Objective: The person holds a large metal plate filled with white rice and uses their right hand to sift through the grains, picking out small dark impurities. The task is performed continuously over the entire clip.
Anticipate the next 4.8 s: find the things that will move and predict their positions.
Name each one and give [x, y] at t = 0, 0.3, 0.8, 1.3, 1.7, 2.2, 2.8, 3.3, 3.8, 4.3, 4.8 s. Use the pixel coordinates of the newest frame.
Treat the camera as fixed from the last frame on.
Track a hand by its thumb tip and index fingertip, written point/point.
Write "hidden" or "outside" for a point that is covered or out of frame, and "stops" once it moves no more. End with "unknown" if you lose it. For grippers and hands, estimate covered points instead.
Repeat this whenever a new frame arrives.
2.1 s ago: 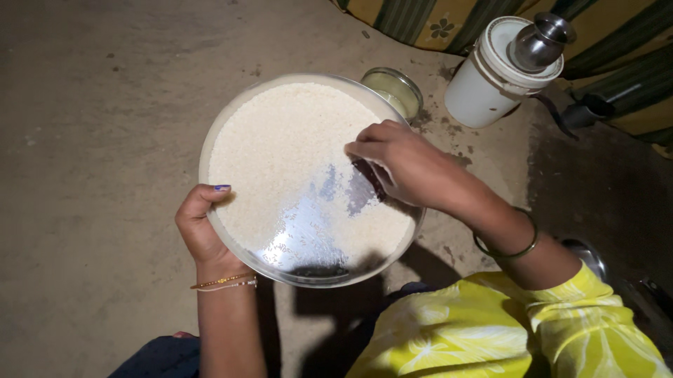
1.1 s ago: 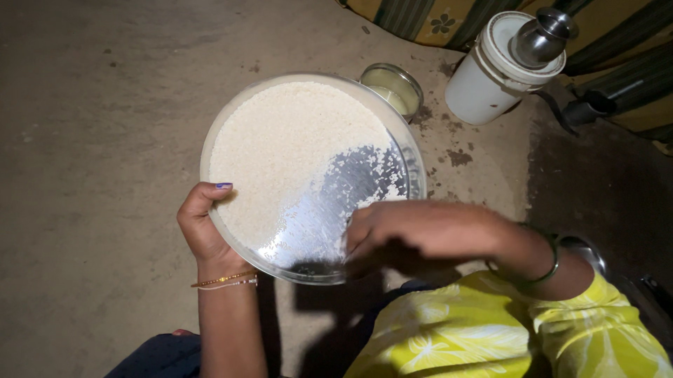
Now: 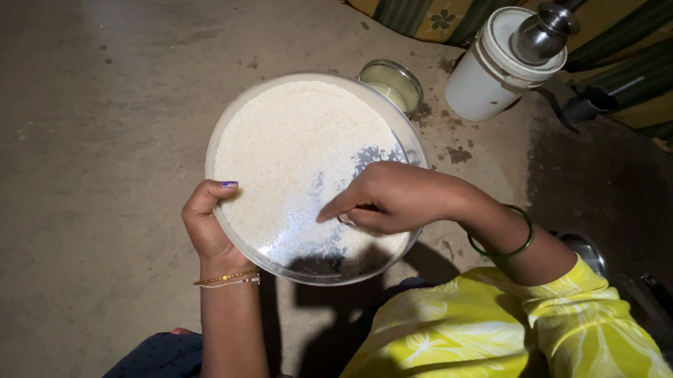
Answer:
right hand: [344, 214]/[315, 214] [342, 185]/[312, 153] [331, 210]/[299, 177] [333, 248]/[280, 241] [368, 184]/[339, 178] [330, 190]/[313, 180] [345, 242]/[331, 237] [353, 219]/[336, 213] [359, 209]/[340, 203] [339, 230]/[351, 219] [332, 242]/[290, 231]

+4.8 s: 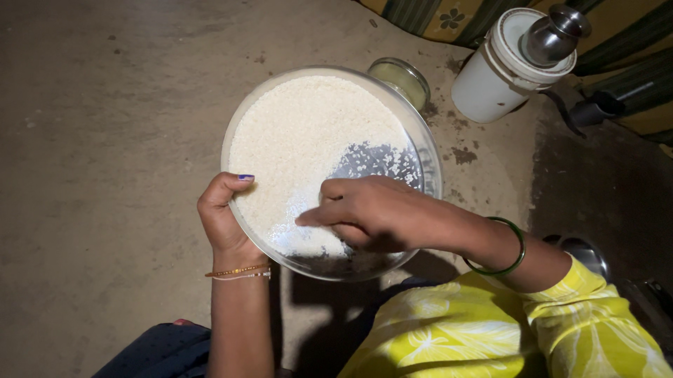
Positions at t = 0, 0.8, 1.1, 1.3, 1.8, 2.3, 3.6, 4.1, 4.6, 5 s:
right hand: [340, 236]/[298, 224] [335, 225]/[300, 218] [341, 228]/[304, 218] [330, 220]/[315, 218] [342, 215]/[336, 206] [367, 186]/[348, 186] [376, 185]/[352, 184] [377, 175]/[352, 172] [371, 173]/[354, 162] [388, 158]/[370, 146]

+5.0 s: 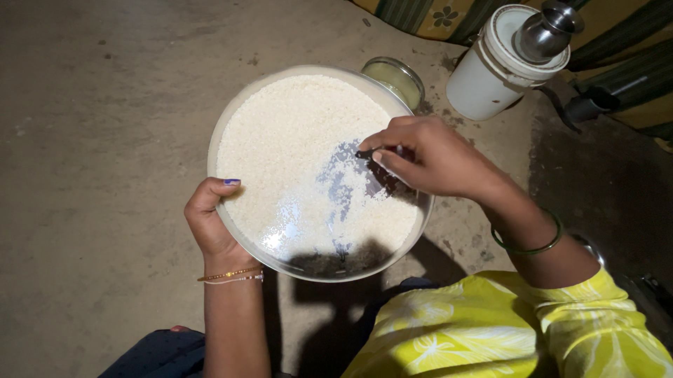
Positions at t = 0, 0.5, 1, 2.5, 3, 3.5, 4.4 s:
right hand: [382, 158]/[364, 147] [397, 128]/[387, 123] [356, 186]/[339, 171] [345, 203]/[332, 188] [360, 213]/[344, 209] [366, 226]/[344, 219] [374, 221]/[350, 218]

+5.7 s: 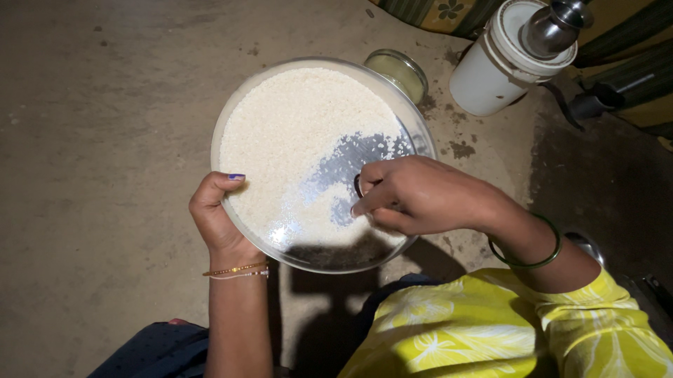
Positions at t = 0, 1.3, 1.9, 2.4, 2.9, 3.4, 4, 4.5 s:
right hand: [378, 214]/[358, 214] [359, 218]/[360, 210] [366, 199]/[365, 194] [462, 124]/[464, 106] [398, 177]/[384, 166] [361, 206]/[341, 195] [371, 204]/[348, 197] [369, 207]/[349, 198]

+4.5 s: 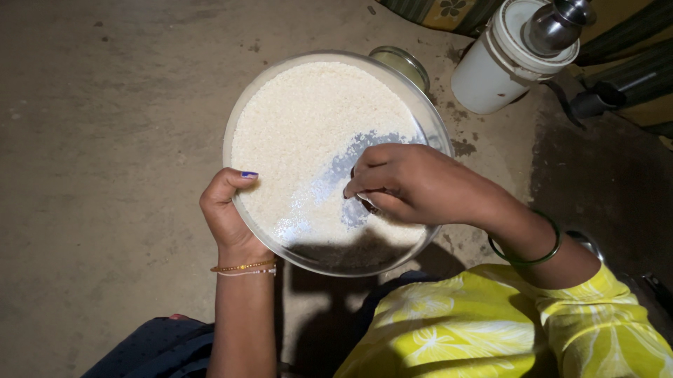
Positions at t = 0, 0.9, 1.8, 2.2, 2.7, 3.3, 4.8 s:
right hand: [372, 202]/[352, 194] [382, 180]/[354, 173] [373, 212]/[346, 217] [376, 204]/[346, 208] [350, 241]/[319, 236] [360, 282]/[331, 268] [374, 173]/[345, 147]

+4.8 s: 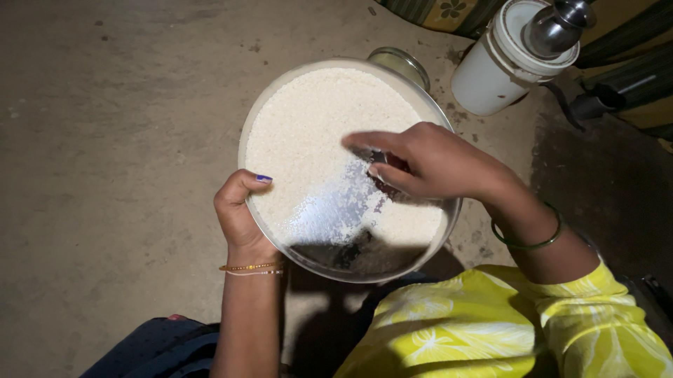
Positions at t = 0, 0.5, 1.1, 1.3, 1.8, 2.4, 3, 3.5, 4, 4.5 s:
right hand: [376, 173]/[347, 147] [363, 207]/[337, 160] [350, 222]/[317, 191] [346, 240]/[307, 223] [381, 229]/[345, 236] [356, 226]/[317, 224] [333, 232]/[307, 221] [363, 266]/[333, 263] [373, 159]/[358, 164] [518, 31]/[537, 27]

